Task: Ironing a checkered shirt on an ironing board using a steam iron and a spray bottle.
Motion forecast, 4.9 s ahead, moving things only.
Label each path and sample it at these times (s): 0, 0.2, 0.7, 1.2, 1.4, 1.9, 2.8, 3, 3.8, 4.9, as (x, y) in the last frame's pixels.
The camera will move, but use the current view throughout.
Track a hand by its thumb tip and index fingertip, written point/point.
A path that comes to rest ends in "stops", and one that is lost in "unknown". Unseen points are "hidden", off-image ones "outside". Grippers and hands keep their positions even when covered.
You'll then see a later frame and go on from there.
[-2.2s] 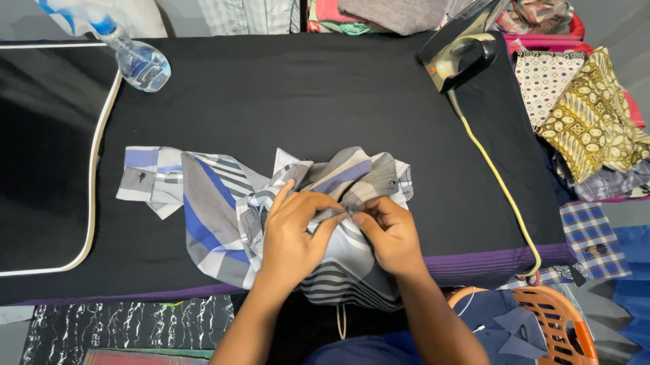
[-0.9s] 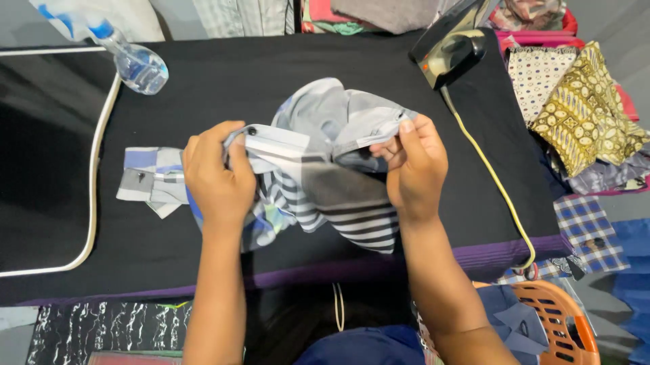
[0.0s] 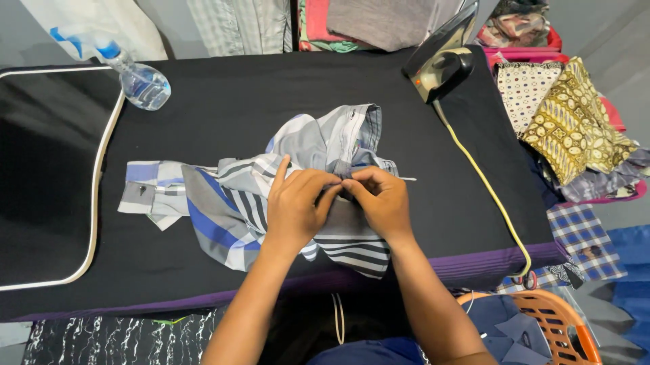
grey, blue and white checkered shirt: (284, 193) (289, 189) (304, 189) (303, 225) (303, 231) (301, 235) (301, 239) (308, 241) (290, 229) (306, 221)
left hand: (342, 182)/(338, 180) (339, 182)/(337, 182) (242, 207)/(243, 207) (55, 230)/(54, 233) (97, 220)/(62, 209) (231, 197)/(220, 181) (243, 193)/(228, 163) (272, 195)/(261, 160) (202, 122)/(210, 121) (216, 151)/(208, 146)
right hand: (344, 183)/(349, 179) (345, 187)/(350, 186) (415, 170)/(411, 169) (525, 211)/(524, 211) (520, 215)/(528, 214) (374, 169)/(373, 142) (337, 152)/(335, 145) (336, 193)/(345, 182) (376, 231)/(360, 200) (387, 123)/(400, 101)

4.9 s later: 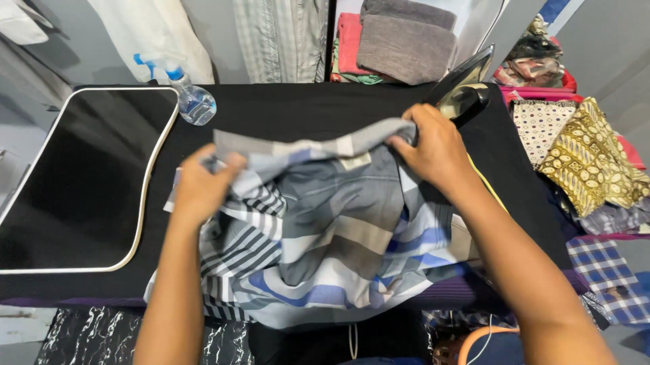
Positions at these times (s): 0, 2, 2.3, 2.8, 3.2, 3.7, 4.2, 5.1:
grey, blue and white checkered shirt: (320, 228) (207, 222) (275, 210) (290, 222) (287, 228) (289, 227) (279, 231) (281, 233)
left hand: (245, 163)/(238, 159) (122, 58)/(127, 66) (233, 48)/(223, 49) (292, 111)/(290, 106) (299, 116)/(297, 114) (359, 159)/(352, 140) (362, 165)/(349, 132) (330, 138)/(313, 115)
right hand: (394, 144)/(405, 125) (356, 178)/(349, 165) (416, 166)/(407, 167) (400, 183)/(403, 182) (403, 185)/(407, 185) (402, 188)/(411, 185) (380, 200)/(384, 174) (382, 209)/(381, 181)

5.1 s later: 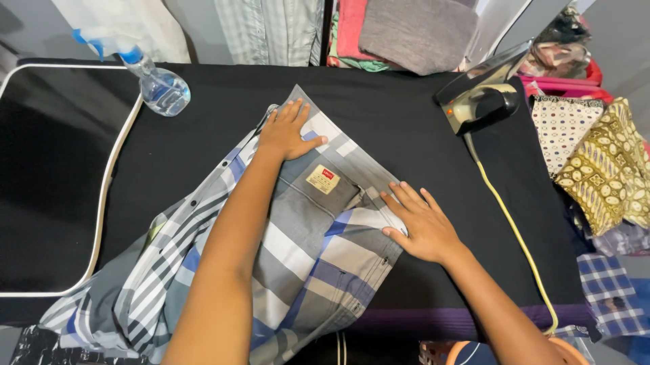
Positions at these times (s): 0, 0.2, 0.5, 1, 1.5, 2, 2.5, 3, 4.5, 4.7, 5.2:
grey, blue and white checkered shirt: (269, 243) (266, 235) (270, 234) (283, 233) (277, 239) (276, 237) (276, 237) (276, 237) (269, 241) stops
clear spray bottle with blue trigger: (150, 76) (150, 76) (150, 76) (149, 78) (204, 150) (254, 190) (252, 172) (143, 111) (150, 117) stops
steam iron with yellow cord: (480, 96) (480, 96) (480, 96) (480, 96) (480, 96) (480, 96) (480, 96) (480, 96) (392, 194) (398, 194) (404, 196)
left hand: (326, 140)/(307, 109) (311, 129)/(298, 104) (159, 66)/(131, 70) (139, 53)/(93, 30) (255, 122)/(243, 135) (314, 174)/(302, 181) (303, 146)/(294, 137) (133, 67)/(118, 49) (351, 234)/(348, 197) (338, 228)/(333, 202) (314, 218)/(318, 195)
right hand: (384, 232)/(385, 197) (388, 230)/(389, 194) (399, 230)/(406, 195) (414, 219)/(424, 197) (424, 213)/(426, 198) (449, 205)/(449, 198) (466, 198)/(465, 192) (485, 140)/(513, 125) (379, 180)/(397, 174) (381, 186)/(399, 178) (387, 183)/(406, 177)

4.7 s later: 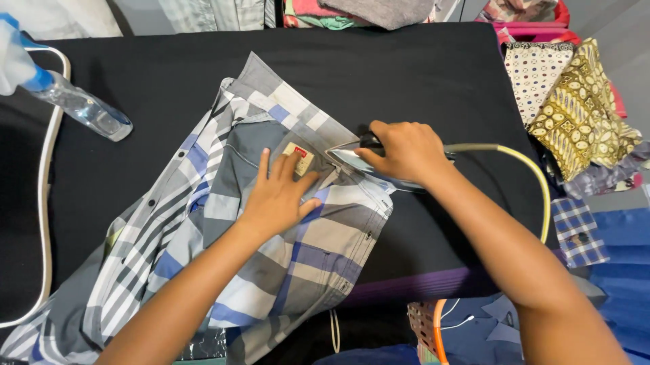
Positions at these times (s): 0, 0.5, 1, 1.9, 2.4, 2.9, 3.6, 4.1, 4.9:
grey, blue and white checkered shirt: (249, 223) (245, 225) (255, 219) (258, 227) (260, 229) (262, 228) (271, 228) stops
steam iron with yellow cord: (381, 162) (387, 163) (382, 160) (358, 162) (361, 149) (337, 131) (313, 92) (303, 80) (304, 88)
left hand: (321, 203)/(313, 177) (295, 196)/(296, 170) (254, 96)/(225, 78) (249, 82)/(241, 86) (249, 83)/(239, 87) (246, 82)/(237, 85) (238, 88)/(231, 98) (234, 82)/(228, 93) (231, 82)/(225, 95)
right hand: (364, 156)/(381, 145) (368, 151)/(388, 143) (364, 139)/(382, 135) (338, 142)/(365, 140) (340, 127)/(364, 124) (315, 112)/(337, 106) (287, 71)/(307, 67) (276, 54)/(303, 55) (275, 65)/(295, 61)

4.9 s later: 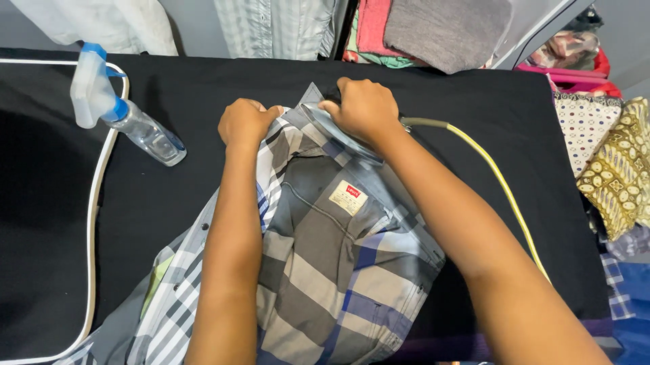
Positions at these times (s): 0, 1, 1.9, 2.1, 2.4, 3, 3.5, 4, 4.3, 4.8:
grey, blue and white checkered shirt: (300, 255) (301, 258) (291, 260) (288, 259) (284, 254) (278, 250) (277, 250) (277, 248) (279, 252) (284, 257)
steam iron with yellow cord: (350, 127) (351, 119) (400, 197) (408, 210) (424, 233) (439, 245) (440, 244) (421, 225) (411, 214) (403, 189)
left hand: (275, 112)/(267, 124) (278, 113)/(265, 127) (277, 115)/(260, 111) (317, 128)/(317, 107) (338, 145)/(326, 110) (339, 147)/(315, 105) (339, 147)/(310, 105) (336, 142)/(309, 104) (327, 133)/(309, 104) (319, 131)/(308, 102)
right hand: (327, 104)/(345, 100) (326, 94)/(349, 91) (381, 176)/(400, 170) (387, 191)/(412, 188) (403, 208)/(430, 208) (417, 224)/(442, 216) (419, 221)/(445, 215) (398, 206)/(427, 200) (387, 194)/(416, 190) (376, 165)/(402, 161)

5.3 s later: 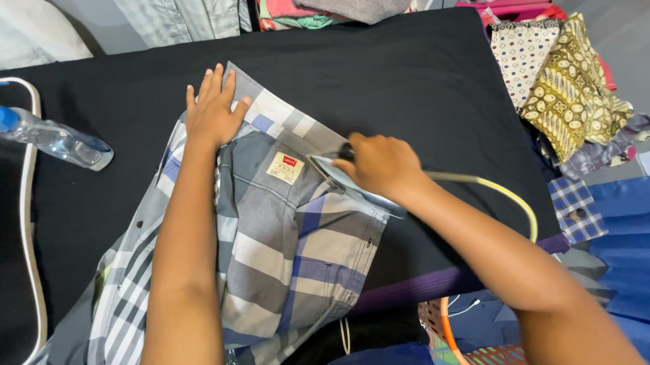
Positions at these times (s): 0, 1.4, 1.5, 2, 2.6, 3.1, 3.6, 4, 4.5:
grey, blue and white checkered shirt: (242, 231) (247, 231) (248, 230) (251, 228) (254, 225) (253, 230) (248, 227) stops
steam iron with yellow cord: (361, 180) (312, 137) (310, 125) (280, 109) (270, 89) (278, 93) (314, 120) (301, 132) (277, 118)
left hand: (246, 101)/(230, 74) (199, 81)/(194, 64) (195, 80)/(192, 62) (185, 76)/(183, 59) (202, 83)/(193, 63) (215, 94)/(209, 75) (215, 96)/(210, 79) (209, 94)/(208, 79) (185, 90)/(190, 71)
right hand: (334, 160)/(362, 152) (287, 123)/(306, 111) (282, 108)/(302, 100) (250, 98)/(269, 86) (238, 68)/(260, 59) (246, 71)/(266, 64) (287, 101)/(306, 96) (270, 115)/(291, 106) (245, 102)/(263, 93)

